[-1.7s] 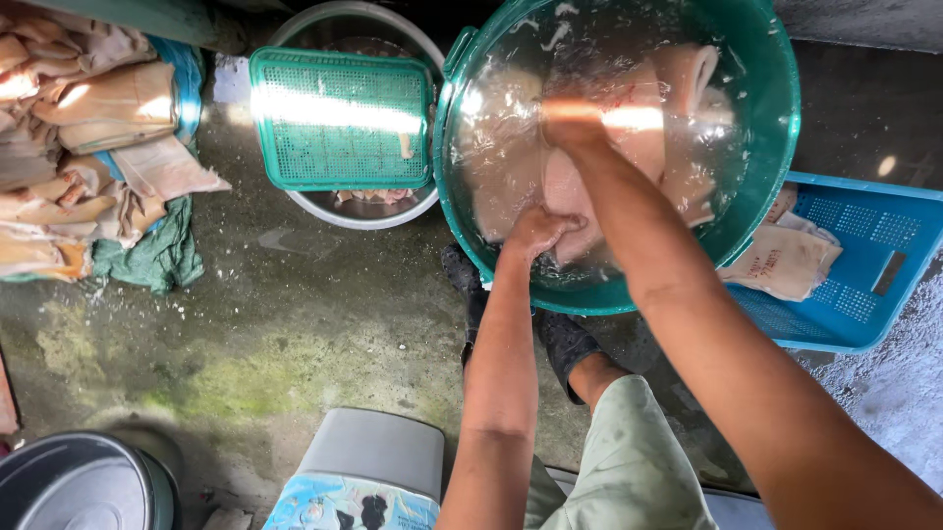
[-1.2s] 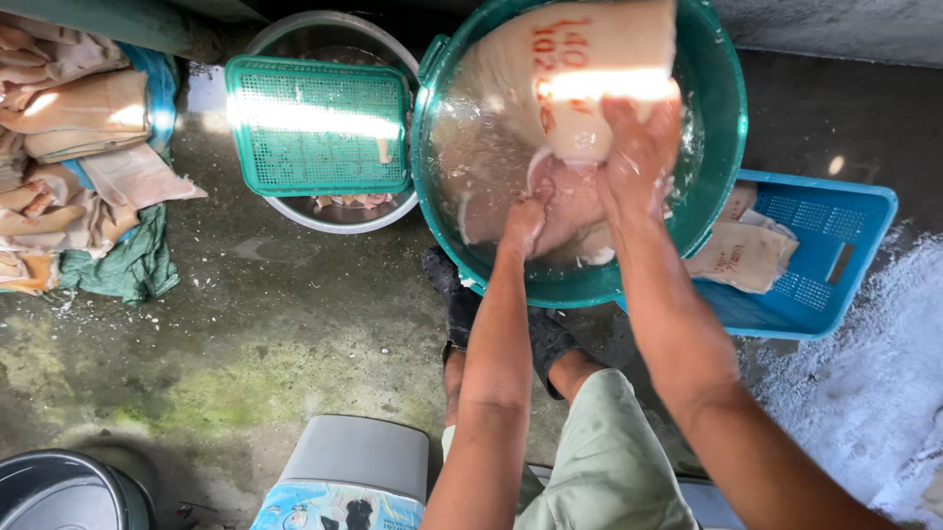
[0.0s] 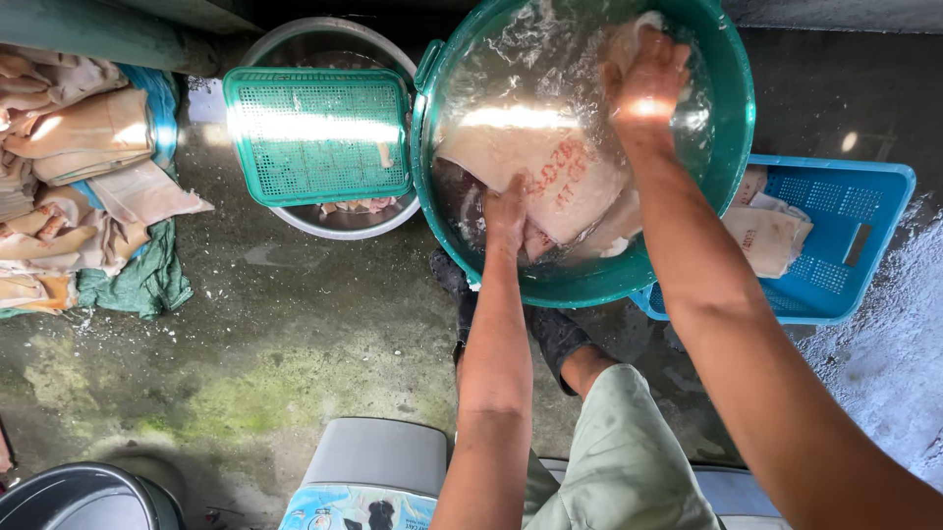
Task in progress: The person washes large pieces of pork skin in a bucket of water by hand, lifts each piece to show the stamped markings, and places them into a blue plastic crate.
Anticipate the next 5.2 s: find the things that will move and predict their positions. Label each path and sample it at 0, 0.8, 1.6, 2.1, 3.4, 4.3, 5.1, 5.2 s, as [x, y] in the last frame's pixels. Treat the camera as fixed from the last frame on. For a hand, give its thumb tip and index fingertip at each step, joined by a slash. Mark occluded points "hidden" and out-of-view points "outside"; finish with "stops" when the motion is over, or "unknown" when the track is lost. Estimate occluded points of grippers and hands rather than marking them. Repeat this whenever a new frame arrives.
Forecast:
pork skin bundle stamped 140 27365: [533, 174] [568, 165] [542, 186] [566, 174] [564, 169] [529, 198] [540, 160] [539, 159]
left hand: [522, 173]/[521, 169] [523, 155]/[541, 156] [486, 156]/[532, 145] [535, 172]/[541, 182] [542, 163]/[555, 167] [522, 166]/[535, 165] [511, 162]/[527, 162] [528, 166]/[524, 172]
right hand: [614, 74]/[644, 34] [575, 234]/[585, 216] [521, 140]/[537, 118] [599, 179]/[590, 143] [596, 162]/[585, 143] [552, 200]/[546, 175] [574, 149]/[574, 147] [566, 159]/[564, 155]

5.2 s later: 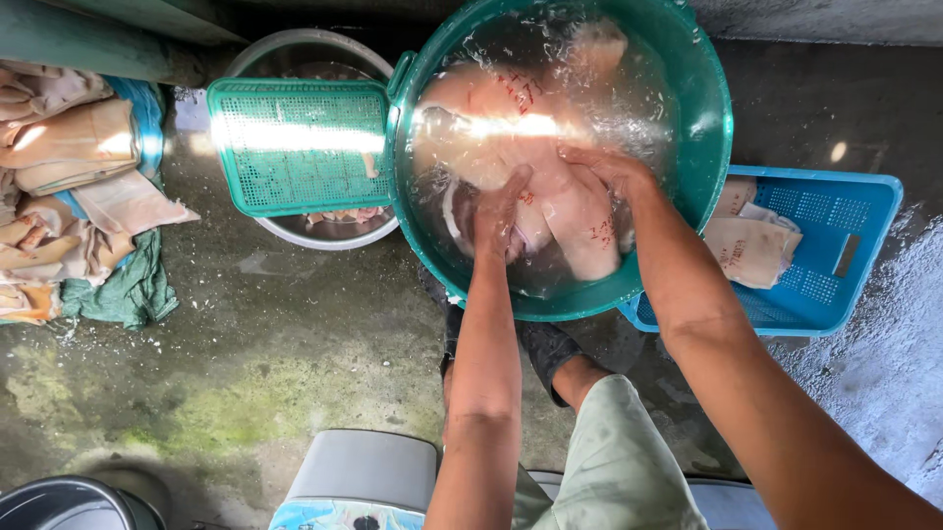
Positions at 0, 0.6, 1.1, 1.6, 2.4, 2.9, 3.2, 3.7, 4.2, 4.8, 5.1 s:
pork skin bundle stamped 140 27365: [538, 165] [573, 127] [567, 133] [658, 122] [814, 216] [904, 316] [917, 349] [826, 310] [731, 266] [685, 233] [680, 235]
left hand: [525, 172]/[522, 178] [551, 178]/[526, 132] [544, 165]/[525, 146] [592, 173]/[573, 131] [737, 245]/[749, 202] [833, 331]/[862, 292] [880, 364]/[899, 330] [818, 311]/[834, 290] [729, 255]/[741, 240] [662, 233]/[689, 207] [659, 220]/[688, 213]
right hand: [566, 165]/[565, 161] [625, 194]/[623, 130] [599, 178]/[604, 150] [672, 199]/[675, 177] [762, 282]/[788, 274] [806, 365]/[845, 367] [814, 393]/[843, 397] [761, 348]/[773, 344] [705, 296]/[721, 290] [677, 238]/[711, 246] [677, 236]/[707, 240]

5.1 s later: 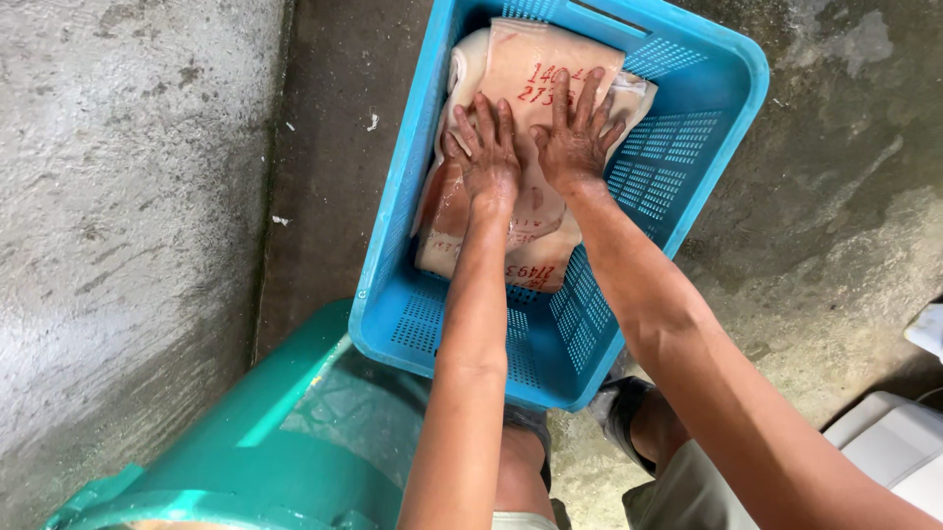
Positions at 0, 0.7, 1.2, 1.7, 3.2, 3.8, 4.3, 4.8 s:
pork skin bundle stamped 140 27365: [533, 125] [448, 254] stops
folded pork skin bundle stamped 27418: hidden hidden hidden [368, 391] [338, 456] outside [358, 497] [336, 434]
left hand: [498, 148]/[500, 99] [240, 386]/[131, 378] [260, 520]/outside [356, 460]/[342, 435] [302, 519]/[234, 527] [367, 462]/[314, 458] [325, 519]/[346, 477] [402, 421]/[393, 409]
right hand: [532, 134]/[561, 75] [242, 437]/[151, 421] [273, 471]/[234, 427] [368, 340]/[359, 298] [406, 408]/[407, 391] outside [385, 513]/[366, 485] [328, 529]/[307, 497]

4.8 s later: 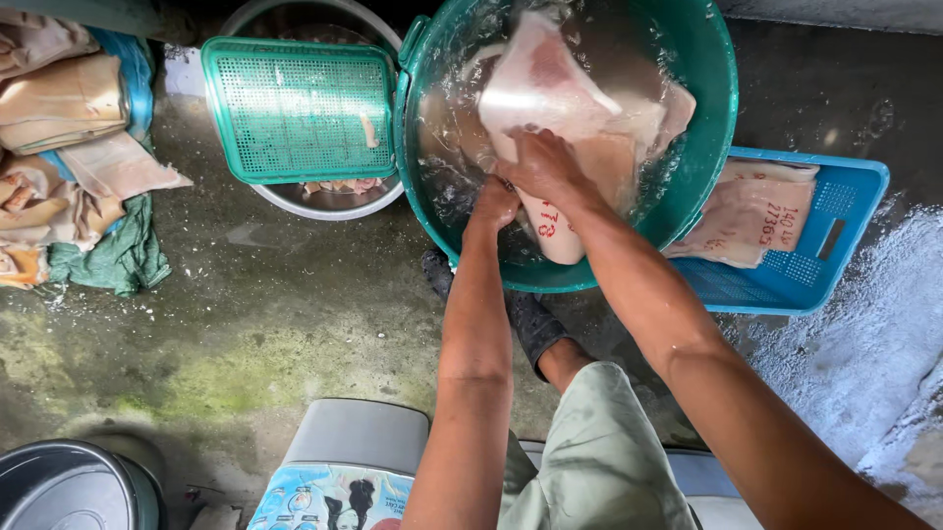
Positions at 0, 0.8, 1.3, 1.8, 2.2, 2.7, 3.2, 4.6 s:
folded pork skin bundle stamped 27418: [557, 144] [536, 149] [536, 142] [527, 138] [529, 151] [568, 118] [559, 130] [557, 136]
left hand: [514, 190]/[510, 177] [507, 154]/[501, 157] [509, 148]/[506, 147] [454, 143]/[478, 144] [505, 159]/[494, 161] [524, 166]/[512, 127] [524, 130]/[510, 115] [522, 170]/[510, 127]
right hand: [498, 165]/[509, 132] [590, 122]/[587, 125] [657, 89]/[671, 62] [548, 137]/[557, 118] [565, 139]/[564, 140] [613, 178]/[610, 131] [596, 139]/[598, 110] [598, 153]/[593, 122]

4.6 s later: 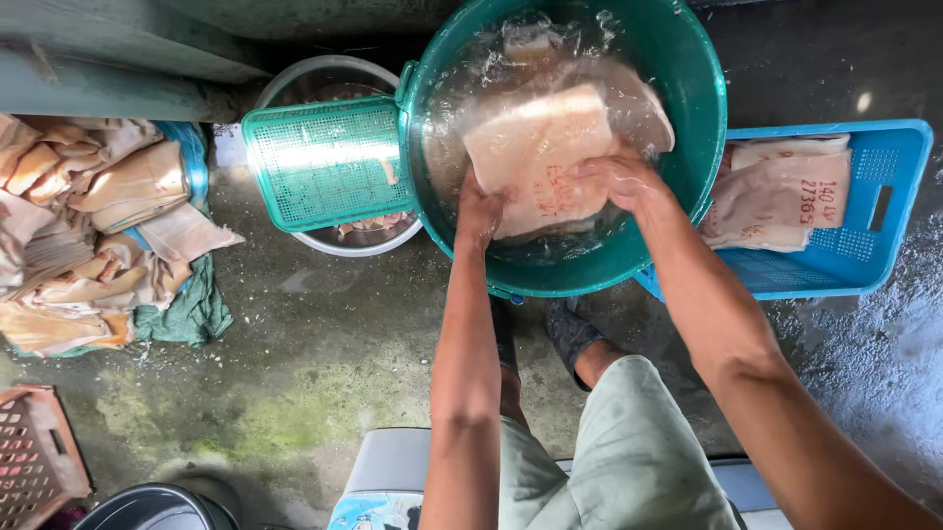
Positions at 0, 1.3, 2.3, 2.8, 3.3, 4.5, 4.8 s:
folded pork skin bundle stamped 27418: [542, 159] [693, 183] [649, 189] [663, 188] [685, 210] [703, 301] [662, 298]
left hand: [514, 193]/[499, 158] [592, 227]/[600, 173] [583, 216]/[569, 163] [603, 206]/[591, 155] [634, 223]/[629, 182] [720, 290]/[732, 270] [678, 281]/[689, 260]
right hand: [582, 168]/[576, 142] [710, 239]/[742, 203] [688, 232]/[707, 203] [695, 233]/[709, 206] [721, 265]/[739, 242] [692, 343]/[712, 335] [662, 328]/[681, 323]

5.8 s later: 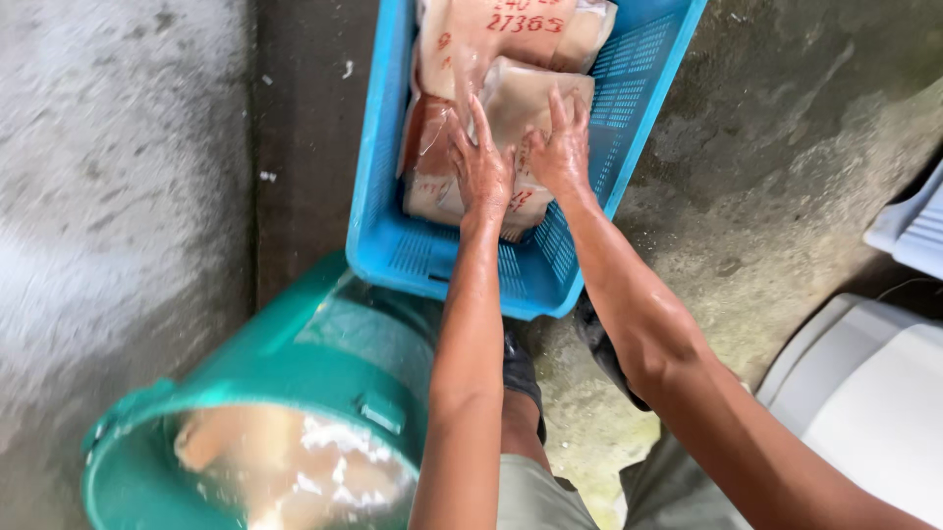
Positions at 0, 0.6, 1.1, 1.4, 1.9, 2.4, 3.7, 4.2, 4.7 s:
folded pork skin bundle stamped 27418: [528, 130] [440, 207] stops
small pork skin piece: hidden hidden [226, 322] [204, 451] [286, 399] [352, 351] [332, 394] [342, 418] [377, 409]
long stamped pork skin piece: hidden hidden hidden hidden hidden [217, 369] [177, 508] [311, 385] [272, 484]
left hand: [513, 150]/[469, 94] [140, 420]/[16, 451] [271, 406]/[235, 407] [229, 471]/[247, 417] [313, 411]/[324, 402] [356, 376]/[372, 367] [310, 412]/[317, 386] [291, 432]/[306, 400] [315, 410]/[314, 389]
right hand: [531, 134]/[557, 81] [162, 446]/[100, 416] [257, 327]/[233, 303] [269, 476]/[239, 468] [225, 387]/[204, 341] [223, 394]/[205, 391] [186, 523]/[164, 486] [308, 511]/[324, 490] [268, 498]/[239, 463]

